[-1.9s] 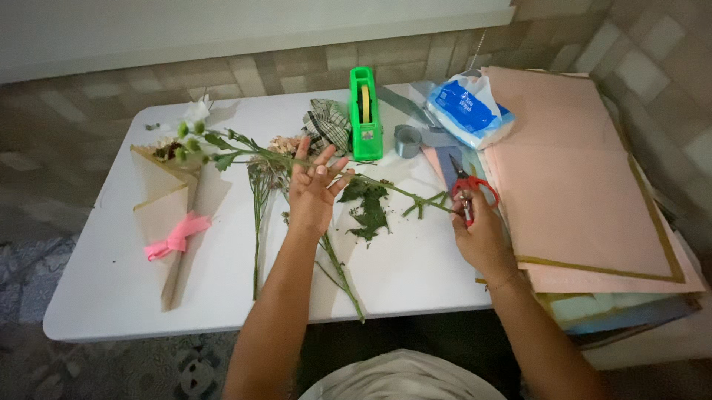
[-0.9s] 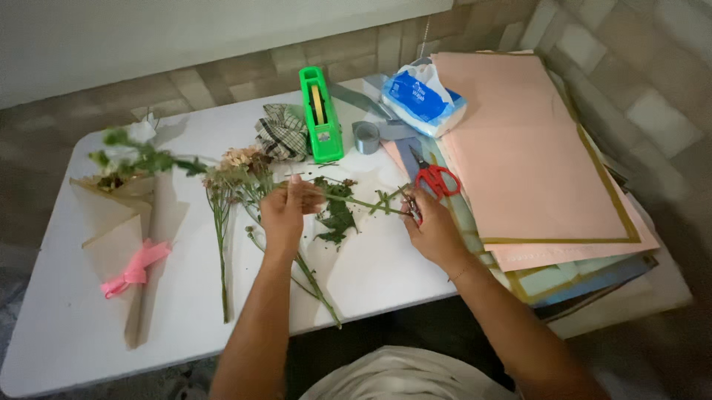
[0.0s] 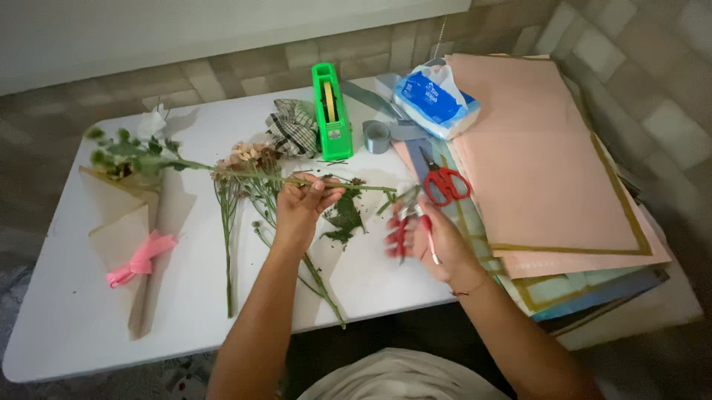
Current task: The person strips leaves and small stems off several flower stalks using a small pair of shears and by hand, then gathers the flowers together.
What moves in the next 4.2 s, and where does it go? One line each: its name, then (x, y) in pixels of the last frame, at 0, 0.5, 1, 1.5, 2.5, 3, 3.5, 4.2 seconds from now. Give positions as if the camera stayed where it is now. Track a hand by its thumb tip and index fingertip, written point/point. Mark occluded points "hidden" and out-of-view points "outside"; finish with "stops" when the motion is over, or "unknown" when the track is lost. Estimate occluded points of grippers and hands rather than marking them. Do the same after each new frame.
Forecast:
green button flower stalk: (245, 174) (237, 168) (233, 165) (241, 167) (247, 170) (246, 169) (231, 167) (223, 164)
small red-handled pruning shears: (408, 220) (378, 232) (379, 231) (380, 231) (381, 232) (384, 231) (381, 235) (380, 235)
right hand: (421, 196)/(393, 207) (383, 212)/(363, 226) (384, 209)/(366, 224) (384, 211)/(367, 224) (383, 212)/(368, 225) (385, 212)/(374, 230) (381, 215)/(369, 232) (382, 215)/(366, 228)

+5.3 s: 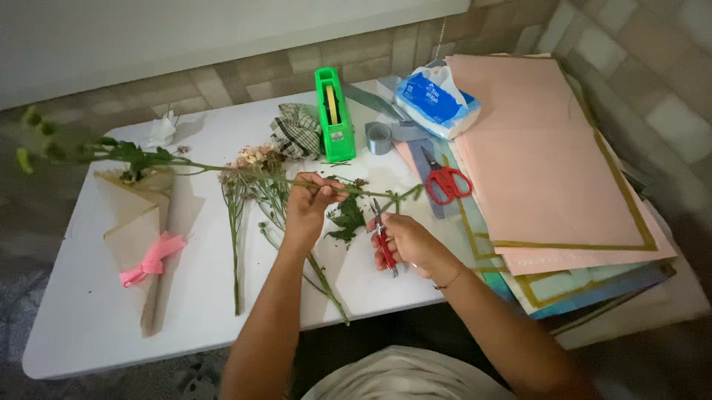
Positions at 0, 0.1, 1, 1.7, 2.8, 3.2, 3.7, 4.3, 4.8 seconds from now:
left hand: (325, 185)/(324, 183) (327, 186)/(324, 185) (330, 188)/(326, 188) (330, 187)/(328, 185) (333, 191)/(328, 186) (333, 191)/(328, 187) (329, 189)/(325, 185) (334, 192)/(330, 188) (339, 194)/(334, 191)

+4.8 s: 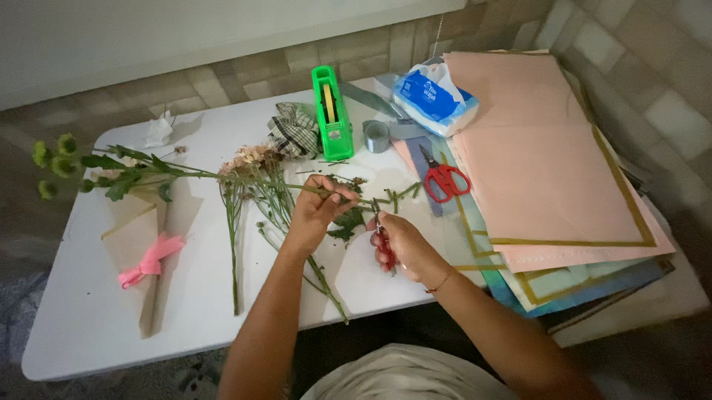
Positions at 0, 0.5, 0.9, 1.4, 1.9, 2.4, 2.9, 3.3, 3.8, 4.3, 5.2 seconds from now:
green button flower stalk: (220, 177) (224, 171) (249, 166) (284, 178) (306, 179) (299, 178) (297, 177) (290, 170) (285, 169) (302, 186) (316, 181)
small red-handled pruning shears: (380, 233) (385, 225) (401, 205) (415, 197) (437, 181) (436, 183) (437, 182) (401, 205) (397, 211) (394, 207) (406, 200)
left hand: (337, 194)/(332, 191) (334, 192)/(330, 188) (345, 197)/(341, 192) (294, 177)/(292, 167) (318, 183)/(309, 192) (315, 182)/(318, 178) (315, 178)/(316, 178) (304, 176)/(302, 172) (313, 181)/(313, 178) (324, 186)/(330, 184) (325, 182)/(315, 177)
right hand: (380, 214)/(369, 228) (386, 202)/(374, 217) (377, 216)/(385, 202) (401, 209)/(404, 191) (419, 180)/(432, 164) (421, 180)/(431, 168) (424, 180)/(433, 166) (392, 223)/(392, 207) (407, 225)/(393, 207) (394, 217)/(387, 191) (401, 202)/(400, 178)

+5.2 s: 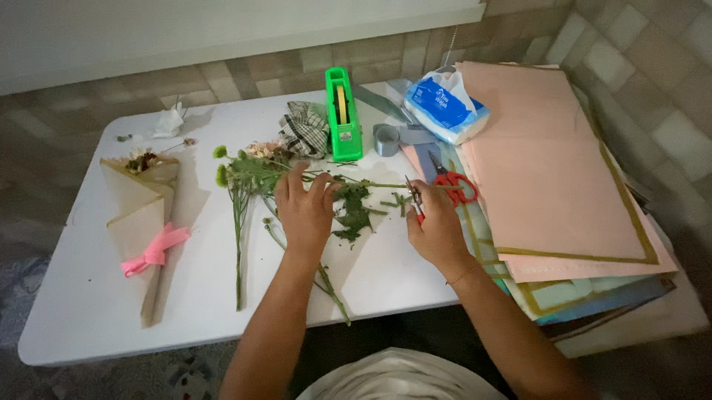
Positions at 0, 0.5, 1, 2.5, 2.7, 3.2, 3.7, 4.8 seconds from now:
green button flower stalk: (328, 181) (327, 181) (330, 184) (315, 199) (312, 200) stops
small red-handled pruning shears: (416, 204) (414, 205) (413, 204) (408, 216) (405, 210) stops
left hand: (337, 182)/(327, 177) (338, 179)/(326, 177) (337, 188)/(336, 188) (339, 202)/(364, 184) (340, 205)/(365, 184) (343, 205)/(368, 189) stops
right hand: (410, 207)/(411, 183) (407, 207)/(409, 185) (407, 208)/(408, 185) (412, 205)/(399, 199) (408, 207)/(395, 203) (409, 209)/(398, 208) (407, 209)/(396, 213) (407, 207)/(397, 206)

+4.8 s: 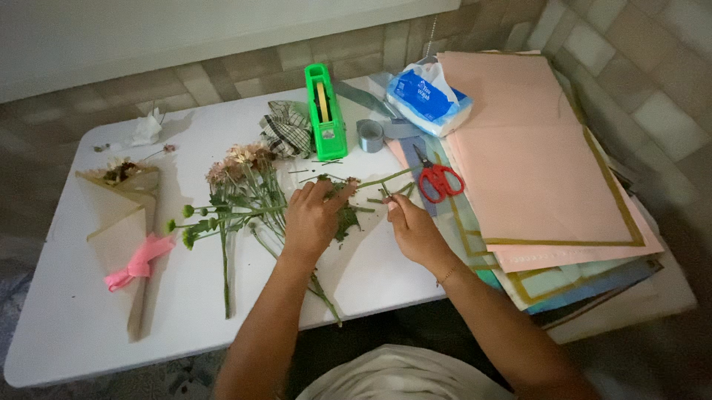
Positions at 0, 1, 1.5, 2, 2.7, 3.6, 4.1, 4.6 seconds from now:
green button flower stalk: (294, 204) (294, 206) (296, 208) (296, 209) (291, 213) (292, 215) (280, 211) (274, 198)
small red-handled pruning shears: (392, 206) (389, 206) (390, 207) (389, 207) (389, 208) (391, 206) (397, 221) (391, 216)
left hand: (330, 204)/(352, 188) (331, 202)/(343, 189) (331, 201)/(344, 192) (332, 200)/(346, 190) (330, 204)/(344, 191) (333, 205)/(349, 196) (333, 199)/(345, 195) (337, 203)/(350, 202)
right hand: (393, 203)/(384, 202) (388, 206)/(385, 215) (388, 207)/(381, 218) (391, 207)/(383, 211) (388, 209)/(387, 226) (391, 207)/(387, 214) (391, 204)/(386, 219) (385, 217)/(384, 234)

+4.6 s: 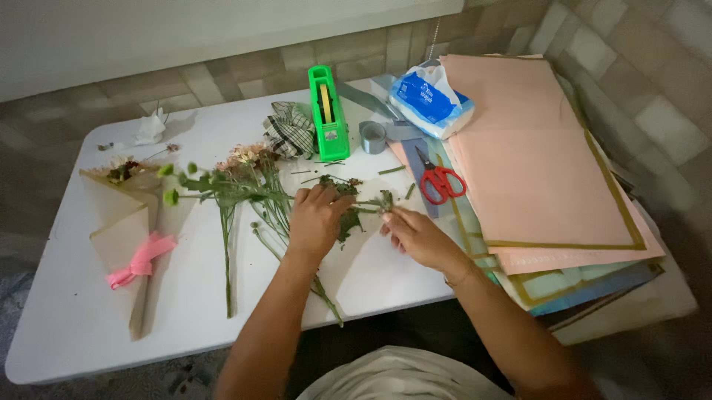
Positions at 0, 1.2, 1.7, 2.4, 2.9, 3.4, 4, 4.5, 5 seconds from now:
green button flower stalk: (276, 198) (299, 165) (303, 165) (319, 163) (330, 173) (361, 154) (351, 159) (306, 189) (289, 218)
small red-handled pruning shears: (393, 217) (381, 215) (383, 204) (376, 183) (379, 192) stops
left hand: (339, 203)/(351, 203) (319, 180)/(286, 157) (317, 183)/(286, 154) (328, 185)/(305, 153) (337, 189)/(303, 157) (332, 189)/(331, 180) (356, 202)/(359, 197) (278, 202)/(263, 235) (277, 214)/(268, 237)
right hand: (386, 218)/(385, 235) (378, 231)/(370, 210) (370, 216)/(371, 192) (368, 194)/(373, 172) (326, 178)/(327, 179) (351, 160)/(346, 159) (349, 156)/(345, 157) (308, 199)/(305, 197) (293, 226)/(295, 219)

